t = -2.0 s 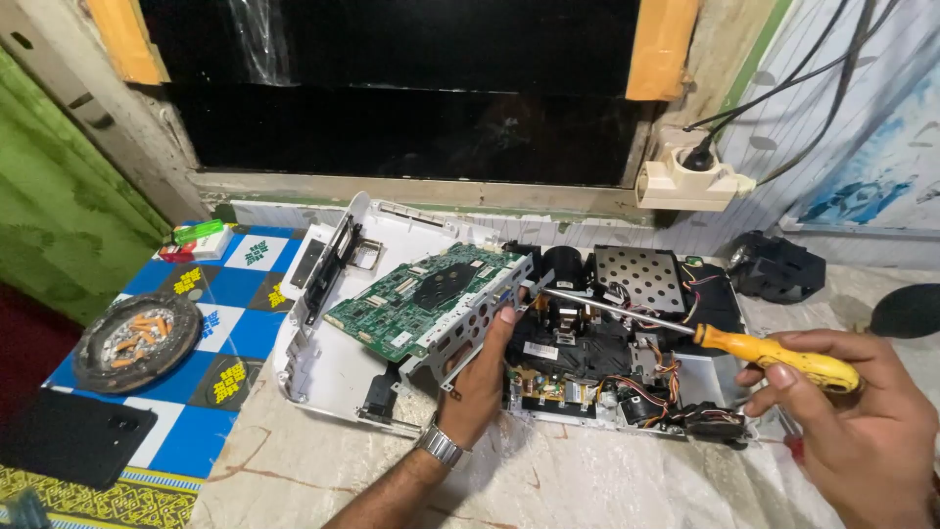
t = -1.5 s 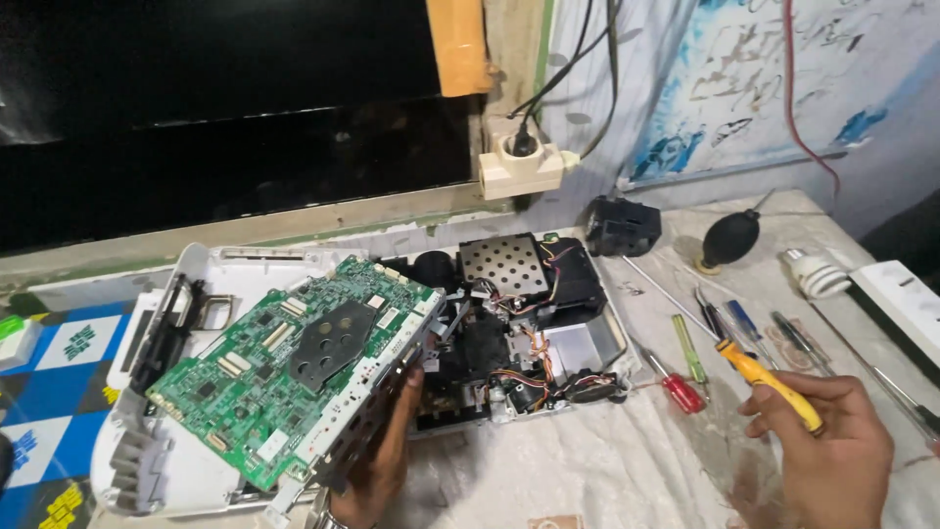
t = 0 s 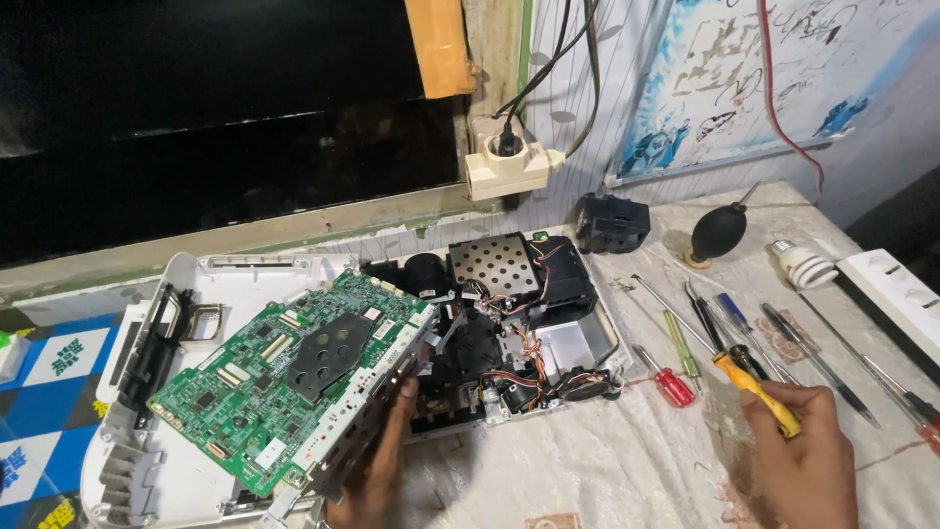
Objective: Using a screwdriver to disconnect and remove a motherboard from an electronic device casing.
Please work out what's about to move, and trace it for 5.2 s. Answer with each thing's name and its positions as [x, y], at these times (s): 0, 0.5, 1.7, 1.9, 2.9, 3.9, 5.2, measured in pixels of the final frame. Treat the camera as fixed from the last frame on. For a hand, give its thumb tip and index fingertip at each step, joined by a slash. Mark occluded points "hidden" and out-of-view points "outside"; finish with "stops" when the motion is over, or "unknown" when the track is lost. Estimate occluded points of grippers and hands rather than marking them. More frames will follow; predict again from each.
green motherboard with metal bracket: [297, 382] [297, 379] [301, 380] [305, 382] [320, 377] [320, 377] [447, 350]
yellow-handled screwdriver: [726, 364] [719, 372] [711, 378] stops
left hand: [367, 427]/[404, 397] [413, 391]/[410, 417] [403, 390]/[375, 440] [408, 391]/[405, 421] [417, 389]/[421, 420] [420, 393]/[413, 434] [445, 449]/[433, 410]
right hand: [752, 396]/[768, 397] [744, 411]/[764, 399] [729, 416]/[737, 386] [721, 418]/[730, 396] [637, 295]/[640, 285] [657, 272]/[657, 271] [571, 362]/[547, 338]

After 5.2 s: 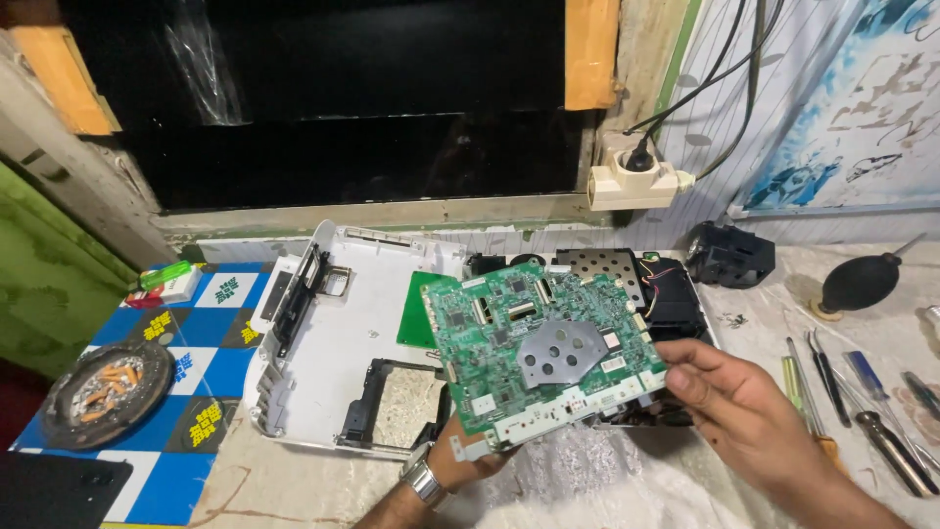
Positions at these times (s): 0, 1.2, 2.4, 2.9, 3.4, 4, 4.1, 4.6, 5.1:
green motherboard with metal bracket: [540, 350] [502, 280] [505, 277] [504, 273] [505, 275] [503, 279] [501, 279] [494, 281] [480, 272]
yellow-handled screwdriver: [824, 442] [819, 456] [715, 330] [625, 351] [620, 352] [545, 400] [534, 411] [530, 412] [539, 399]
left hand: [521, 444]/[515, 405] [474, 344]/[465, 312] [456, 343]/[458, 316] [463, 343]/[449, 309] [472, 340]/[458, 362] [463, 329]/[479, 339] [461, 328]/[480, 327] [458, 323]/[460, 360] [450, 314]/[450, 345]
right hand: [671, 383]/[647, 356] [813, 438]/[851, 471] [761, 358]/[765, 306] [675, 329]/[663, 366] [670, 333]/[656, 375] [586, 470]/[563, 459] [573, 488]/[552, 480] [542, 467]/[553, 425] [603, 503]/[602, 471]

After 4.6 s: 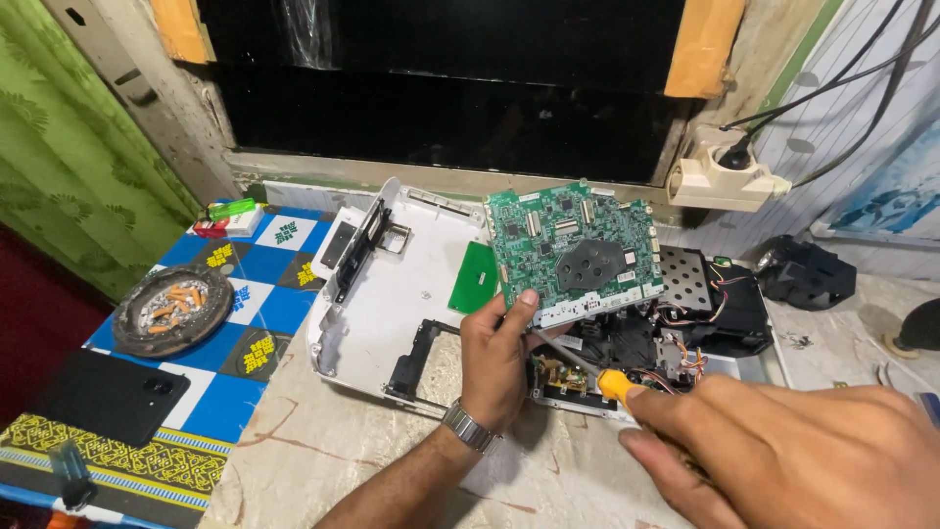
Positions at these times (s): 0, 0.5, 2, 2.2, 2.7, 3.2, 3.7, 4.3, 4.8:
green motherboard with metal bracket: [574, 254] [561, 243] [570, 275] [580, 274] [571, 274] [551, 267] [554, 265] [544, 266] [542, 267]
yellow-handled screwdriver: [615, 385] [607, 378] [592, 280] [583, 248] [573, 244] [576, 232] [549, 238] [560, 238] [570, 243]
left hand: [531, 291]/[527, 328] [523, 281]/[519, 312] [532, 297]/[540, 311] [531, 294]/[542, 309] [529, 295]/[546, 305] [529, 291]/[537, 301] [530, 288]/[540, 295] stops
right hand: [629, 439]/[644, 400] [668, 488]/[671, 457] [610, 268]/[614, 216] [574, 222]/[612, 147] [592, 206]/[606, 141] [544, 284]/[539, 263] [544, 281]/[532, 259] [541, 281]/[528, 267] [545, 283]/[536, 267]

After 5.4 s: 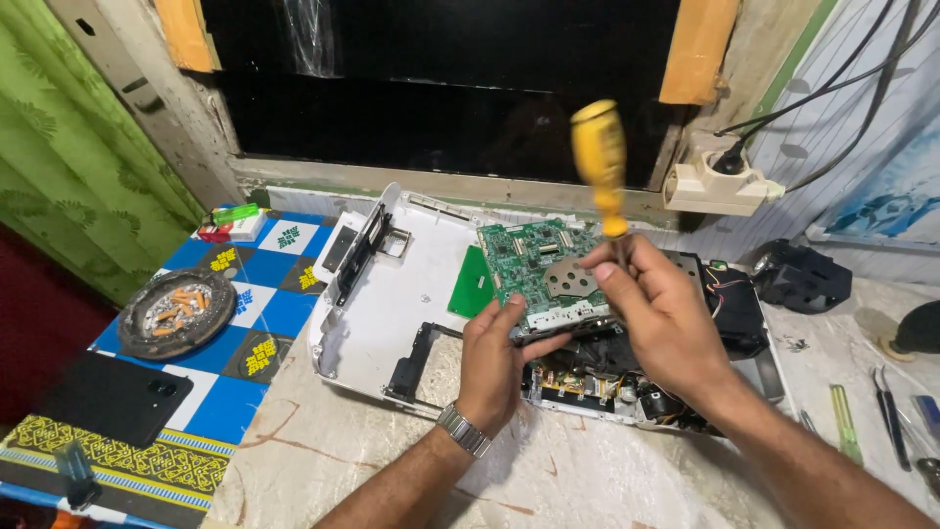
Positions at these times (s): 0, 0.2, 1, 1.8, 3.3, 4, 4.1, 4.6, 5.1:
green motherboard with metal bracket: [558, 276] [561, 272] [566, 273] [569, 266] [587, 230] [518, 245] [512, 248] [500, 243] [502, 243]
yellow-handled screwdriver: [614, 220] [537, 289] [684, 251] [827, 296] [697, 242] [696, 230] [724, 238] [757, 248] [728, 267]
left hand: [518, 294]/[530, 307] [504, 293]/[531, 296] [524, 301]/[524, 309] [524, 303]/[510, 324] [538, 291]/[505, 271] [542, 307]/[506, 310] [535, 306]/[498, 319] [520, 302]/[484, 320] [521, 301]/[484, 318]
right hand: [598, 275]/[579, 262] [538, 339]/[538, 331] [665, 293]/[657, 281] [825, 317]/[818, 323] [659, 271]/[672, 283] [694, 255]/[669, 241] [721, 245]/[705, 233] [755, 252]/[888, 174] [735, 275]/[892, 203]

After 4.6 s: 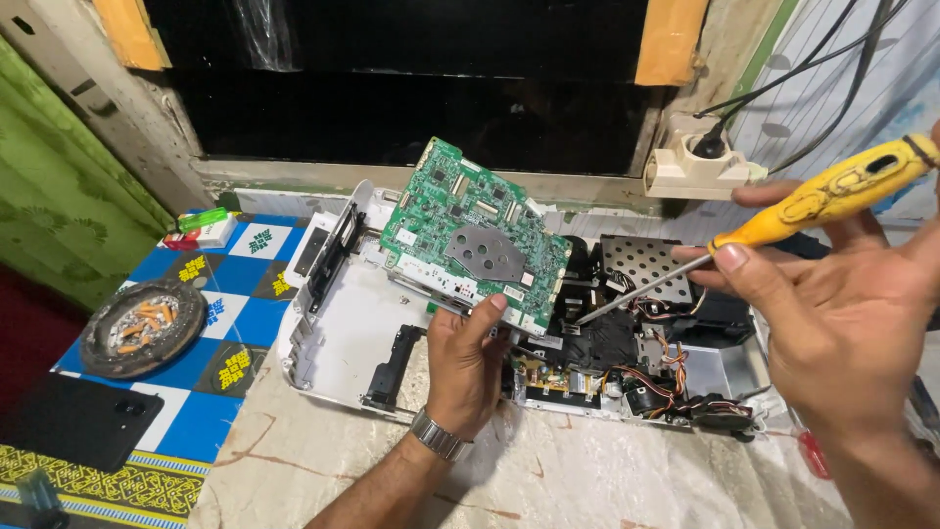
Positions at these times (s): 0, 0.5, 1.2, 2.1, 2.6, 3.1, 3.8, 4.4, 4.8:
green motherboard with metal bracket: [476, 241] [478, 241] [471, 242] [478, 247] [471, 243] [460, 240] [450, 237] stops
yellow-handled screwdriver: [739, 241] [709, 262] [682, 285] [667, 288] [659, 274] [650, 270] [655, 269] [652, 268] [655, 257]
left hand: [499, 302]/[463, 322] [500, 301]/[462, 319] [497, 302]/[458, 321] [503, 308]/[466, 322] [497, 302]/[458, 316] [489, 296]/[456, 308] [483, 292]/[452, 300] [478, 291]/[441, 315] [479, 291]/[445, 311]
right hand: [737, 245]/[876, 158] [717, 270]/[880, 190] [699, 274]/[790, 237] [729, 295]/[724, 294] [709, 262]/[714, 234] [714, 262]/[719, 214] [712, 231]/[704, 215] [713, 239]/[704, 222] [727, 251]/[712, 217]

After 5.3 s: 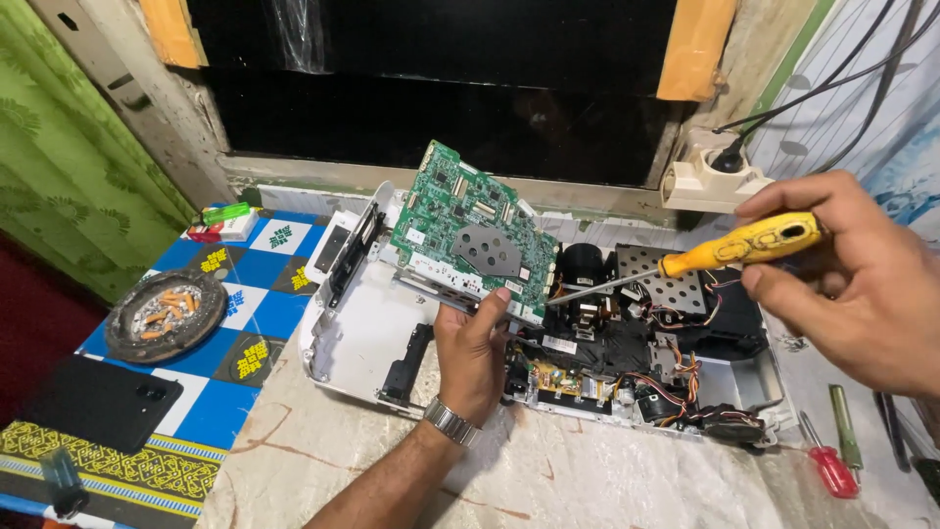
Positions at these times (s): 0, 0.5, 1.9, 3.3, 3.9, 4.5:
green motherboard with metal bracket: [474, 238] [475, 237] [470, 236] [499, 244] [516, 245] [514, 246]
yellow-handled screwdriver: [680, 263] [687, 273] [707, 273] [640, 364] [880, 378] [897, 392]
left hand: [504, 293]/[469, 308] [505, 295]/[468, 308] [502, 293]/[464, 311] [533, 315]/[511, 299] [546, 317]/[502, 353] [542, 319]/[488, 355]
right hand: [752, 258]/[739, 219] [747, 227]/[730, 243] [753, 252]/[783, 230] [571, 331]/[573, 339] [787, 308]/[794, 319] [831, 311]/[840, 322]

